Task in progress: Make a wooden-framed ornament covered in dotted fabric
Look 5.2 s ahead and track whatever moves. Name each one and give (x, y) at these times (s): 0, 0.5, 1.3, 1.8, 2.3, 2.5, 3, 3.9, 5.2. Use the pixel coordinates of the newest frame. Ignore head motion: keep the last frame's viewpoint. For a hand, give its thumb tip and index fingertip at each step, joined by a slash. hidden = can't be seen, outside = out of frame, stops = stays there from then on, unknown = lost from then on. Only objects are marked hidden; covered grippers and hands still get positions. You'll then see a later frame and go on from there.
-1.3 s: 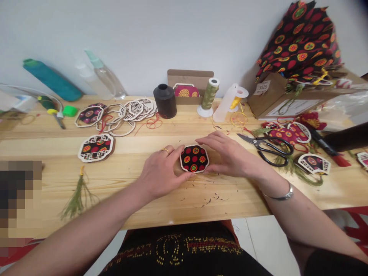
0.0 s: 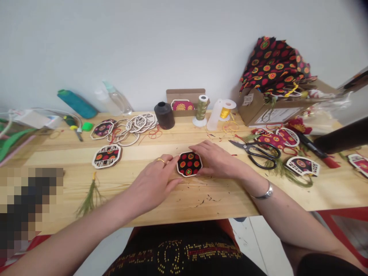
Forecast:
green tassel with yellow top: (92, 196) (97, 185) (103, 168) (101, 170) stops
right hand: (195, 172)/(188, 150) (194, 177)/(187, 149) (198, 155)/(196, 140) (198, 177)/(189, 147) (197, 175)/(188, 147) (195, 173)/(188, 147) (193, 170)/(187, 145) stops

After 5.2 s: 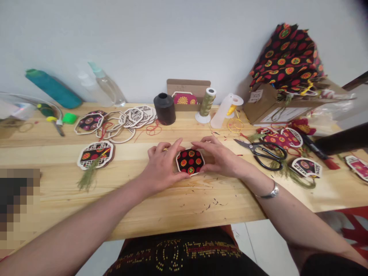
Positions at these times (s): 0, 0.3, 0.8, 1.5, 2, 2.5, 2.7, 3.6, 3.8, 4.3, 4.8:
left hand: (189, 173)/(184, 139) (189, 173)/(183, 140) (188, 162)/(178, 134) (168, 147)/(168, 121) (191, 181)/(183, 139) (188, 174)/(183, 138) stops
right hand: (199, 170)/(189, 143) (199, 170)/(189, 143) (198, 170)/(190, 144) (204, 153)/(196, 139) (199, 175)/(191, 145) (200, 172)/(191, 143) stops

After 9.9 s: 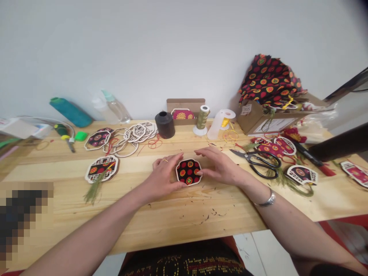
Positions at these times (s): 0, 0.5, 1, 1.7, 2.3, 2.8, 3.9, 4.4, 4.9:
wooden-framed ornament with black dotted fabric: (189, 172) (188, 172) (188, 167) (190, 152) (191, 154) (191, 153) (190, 154) (190, 155) (187, 154)
left hand: (186, 182)/(183, 154) (187, 186)/(185, 152) (188, 179)/(183, 146) (191, 162)/(187, 137) (195, 162)/(188, 136) (194, 161)/(188, 137) (194, 159)/(188, 139) (184, 153)/(188, 143) (173, 163)/(178, 155)
right hand: (198, 173)/(193, 153) (201, 162)/(199, 153) (205, 158)/(203, 150) (211, 151)/(205, 145) (199, 165)/(201, 141) (199, 164)/(201, 140) (209, 152)/(206, 156) (229, 107)/(235, 122) (210, 128)/(213, 127)

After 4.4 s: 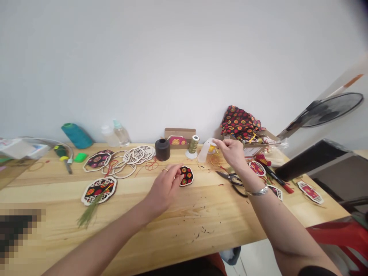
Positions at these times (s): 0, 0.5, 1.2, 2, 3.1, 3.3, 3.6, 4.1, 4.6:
left hand: (181, 175)/(184, 166) (171, 183)/(176, 176) (177, 188)/(180, 179) (176, 188)/(179, 179) (174, 183)/(171, 171) (181, 188)/(173, 166) (190, 188)/(185, 161) (192, 187)/(188, 160) (189, 191)/(186, 165)
right hand: (214, 139)/(219, 150) (201, 153)/(203, 152) (204, 149)/(203, 151) (199, 142)/(199, 146) unknown

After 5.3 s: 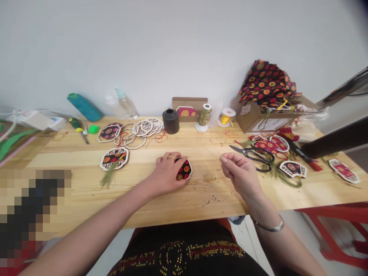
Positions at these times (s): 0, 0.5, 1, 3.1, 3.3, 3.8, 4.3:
wooden-framed ornament with black dotted fabric: (181, 169) (180, 169) (174, 161) stops
left hand: (185, 177)/(187, 159) (186, 177)/(186, 159) (192, 165)/(192, 151) (169, 184)/(180, 189) (206, 200)/(208, 207) (192, 190)/(189, 200) (195, 164)/(197, 170)
right hand: (221, 158)/(222, 161) (220, 159)/(221, 161) (225, 155)/(227, 156) (326, 113)/(305, 134) (212, 214)/(196, 169) (220, 157)/(221, 166) (196, 156)/(182, 149)

